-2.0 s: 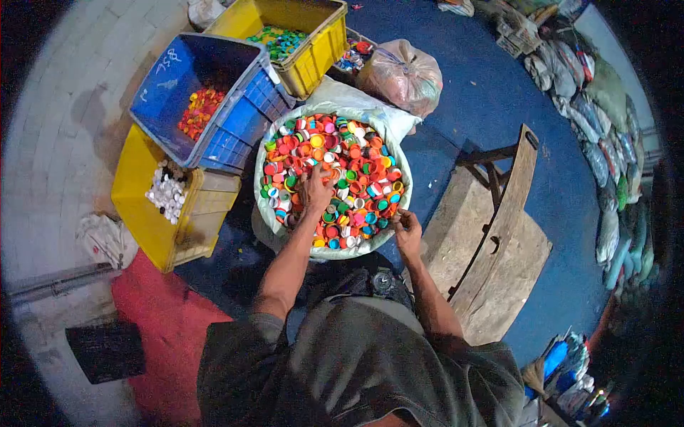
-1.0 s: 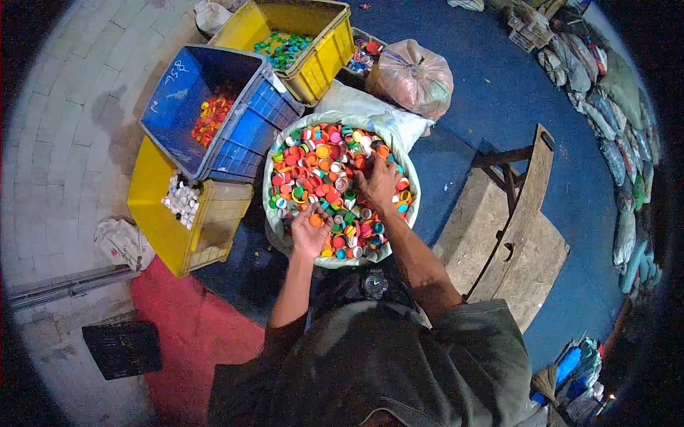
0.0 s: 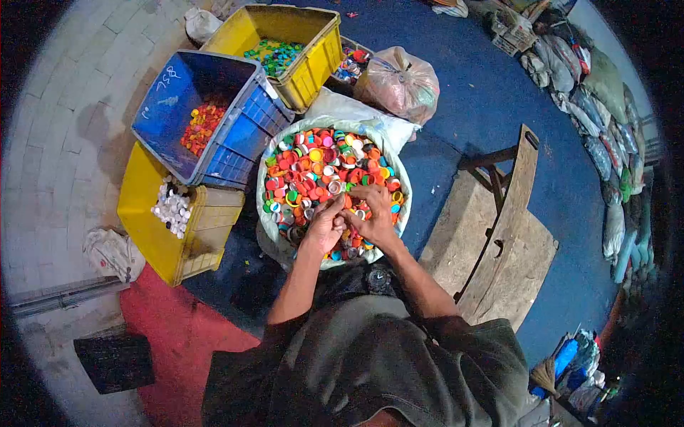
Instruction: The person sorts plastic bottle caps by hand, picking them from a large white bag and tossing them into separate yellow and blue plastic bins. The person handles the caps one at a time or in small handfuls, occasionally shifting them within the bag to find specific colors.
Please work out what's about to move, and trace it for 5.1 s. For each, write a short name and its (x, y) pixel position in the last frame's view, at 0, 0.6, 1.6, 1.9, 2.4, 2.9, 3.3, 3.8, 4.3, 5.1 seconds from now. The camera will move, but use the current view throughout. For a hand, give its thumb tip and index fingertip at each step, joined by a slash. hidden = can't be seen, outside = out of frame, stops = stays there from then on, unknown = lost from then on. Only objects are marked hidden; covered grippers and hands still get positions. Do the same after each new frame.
handful of orange and red bottle caps: (338, 220) (339, 219) (327, 215) (320, 219) (307, 213) (258, 213) hidden hidden hidden hidden
handful of red bottle caps: hidden hidden hidden (375, 167) (358, 181) (306, 200) hidden hidden hidden hidden
left hand: (338, 196)/(342, 195) (341, 198)/(345, 193) (318, 199)/(331, 195) (310, 202)/(323, 199) (292, 200)/(307, 192) (241, 204)/(252, 199) (152, 180)/(174, 165) (293, 217)/(281, 210) (300, 204)/(288, 192) (288, 222)/(289, 210)
right hand: (345, 213)/(352, 194) (347, 210)/(357, 193) (373, 173)/(387, 165) (369, 171)/(383, 161) (369, 177)/(358, 171) (303, 186)/(295, 190) (222, 123)/(219, 118) (370, 222)/(368, 213) (370, 233)/(373, 221) (339, 211)/(344, 190)

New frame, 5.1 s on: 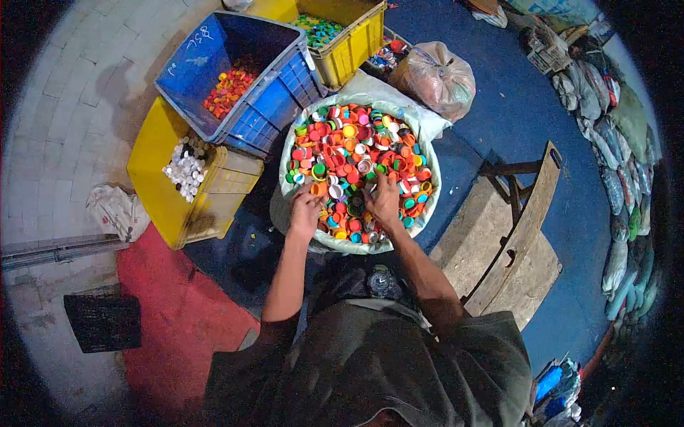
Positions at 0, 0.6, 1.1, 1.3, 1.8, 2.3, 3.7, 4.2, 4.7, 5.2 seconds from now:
handful of orange bottle caps: (316, 191) (312, 208) hidden hidden hidden (321, 201) (298, 242) (175, 123) hidden hidden
handful of red bottle caps: hidden hidden (385, 190) (392, 211) (401, 218) hidden (340, 231) (202, 116) hidden hidden
left hand: (313, 194)/(315, 182) (307, 198)/(314, 194) (338, 182)/(331, 168) (345, 173)/(345, 157) (348, 171)/(351, 155) (321, 181)/(328, 180) (291, 233)/(299, 231) (157, 125)/(173, 115) (239, 157)/(242, 154) (301, 200)/(290, 181)
right hand: (367, 191)/(376, 170) (354, 187)/(358, 162) (375, 193)/(382, 181) (406, 205)/(403, 198) (409, 201)/(405, 208) (362, 184)/(372, 174) (346, 228)/(339, 226) (222, 102)/(219, 109) (276, 171)/(279, 168) (368, 242)/(374, 236)

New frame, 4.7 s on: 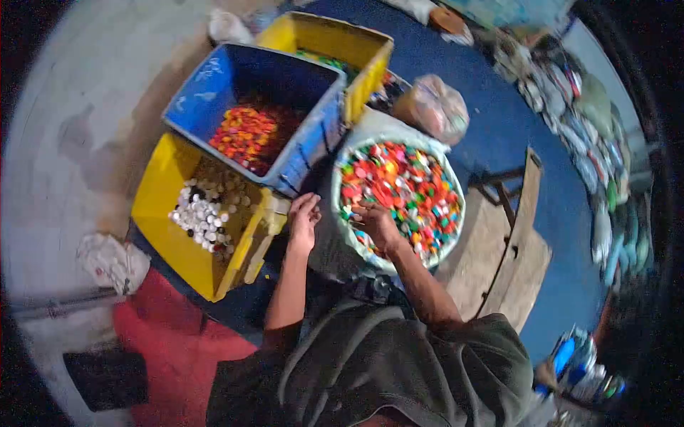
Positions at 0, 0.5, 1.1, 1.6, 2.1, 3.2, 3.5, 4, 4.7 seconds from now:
handful of white bottle caps: hidden hidden (356, 221) (340, 241) (347, 223) (351, 228) (347, 237) (353, 250) (370, 254)
left hand: (313, 198)/(312, 195) (363, 233)/(354, 216) (358, 226)/(351, 215) (334, 230)/(341, 225) (354, 225)/(347, 219) (352, 225)/(349, 224) (349, 237)/(348, 233) (359, 245)/(356, 241) (376, 252)/(370, 247)
right hand: (362, 208)/(359, 206) (426, 259)/(426, 253) (407, 251)/(407, 243) (392, 219)/(402, 213) (398, 222)/(401, 216) (387, 219)/(396, 216) (382, 213)/(393, 207) (394, 216)/(399, 206) (394, 214)/(412, 197)

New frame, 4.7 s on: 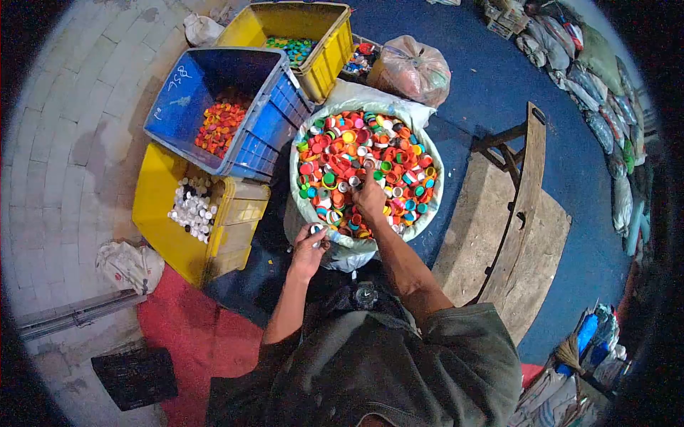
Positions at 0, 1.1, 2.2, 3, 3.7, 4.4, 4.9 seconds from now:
handful of white bottle caps: (317, 233) (204, 245) hidden hidden hidden hidden hidden
left hand: (323, 230)/(319, 225) (193, 243)/(200, 238) (309, 221)/(304, 210) (363, 221)/(349, 208) (332, 224)/(331, 222) (353, 220)/(347, 209) (356, 218)/(349, 207)
right hand: (352, 187)/(370, 166) (226, 226)/(220, 229) (341, 247)/(342, 233) (402, 247)/(406, 238) (379, 238)/(385, 207) (389, 233)/(395, 217) (409, 244)/(404, 241)

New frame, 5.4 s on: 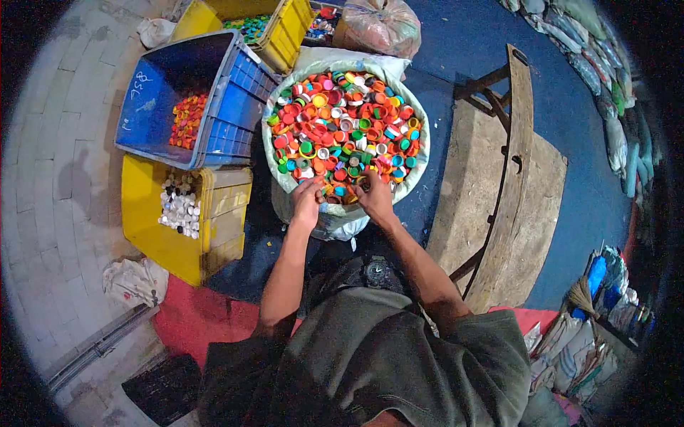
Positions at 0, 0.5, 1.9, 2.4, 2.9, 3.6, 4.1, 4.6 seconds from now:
handful of orange and red bottle caps: (321, 194) (304, 203) hidden (283, 169) (192, 179) hidden hidden hidden
handful of red bottle caps: hidden hidden (382, 178) (346, 172) (223, 171) hidden hidden hidden
left hand: (320, 184)/(321, 179) (298, 191)/(304, 189) (310, 130)/(307, 134) (278, 154)/(278, 152) (184, 172)/(190, 172) (124, 141)/(138, 134) (282, 133)/(266, 122) (292, 125)/(277, 112)
right hand: (355, 187)/(363, 175) (344, 185)/(343, 163) (388, 168)/(372, 160) (351, 157)/(333, 151) (227, 156)/(215, 157) (170, 116)/(170, 108) (334, 183)/(337, 165) (360, 177)/(364, 160)

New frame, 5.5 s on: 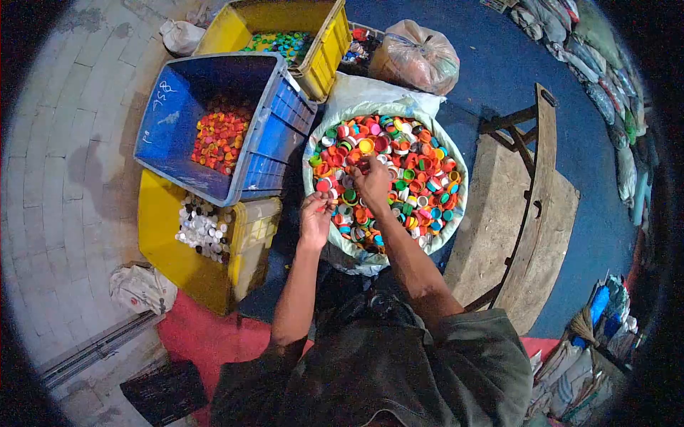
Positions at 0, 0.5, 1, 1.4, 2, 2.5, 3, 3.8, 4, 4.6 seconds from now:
handful of pinkish-red bottle caps: (324, 187) (323, 185) (335, 162) (334, 168) (331, 180) (334, 185) (299, 222) (163, 138) hidden hidden
handful of red bottle caps: hidden (368, 166) (393, 196) (394, 202) (382, 171) (372, 148) (343, 218) hidden hidden hidden
left hand: (322, 198)/(321, 193) (330, 186)/(326, 188) (342, 166)/(333, 160) (341, 162)/(336, 156) (333, 180)/(333, 179) (327, 187)/(328, 183) (291, 216)/(300, 205) (146, 172)/(178, 147) (238, 194)/(239, 186) (313, 194)/(301, 173)
right hand: (355, 168)/(364, 162) (355, 164)/(363, 163) (400, 194)/(396, 189) (404, 192)/(396, 191) (361, 160)/(367, 135) (364, 148)/(370, 134) (348, 211)/(338, 208) (211, 150)/(207, 153) (269, 188)/(266, 181) (381, 235)/(379, 222)

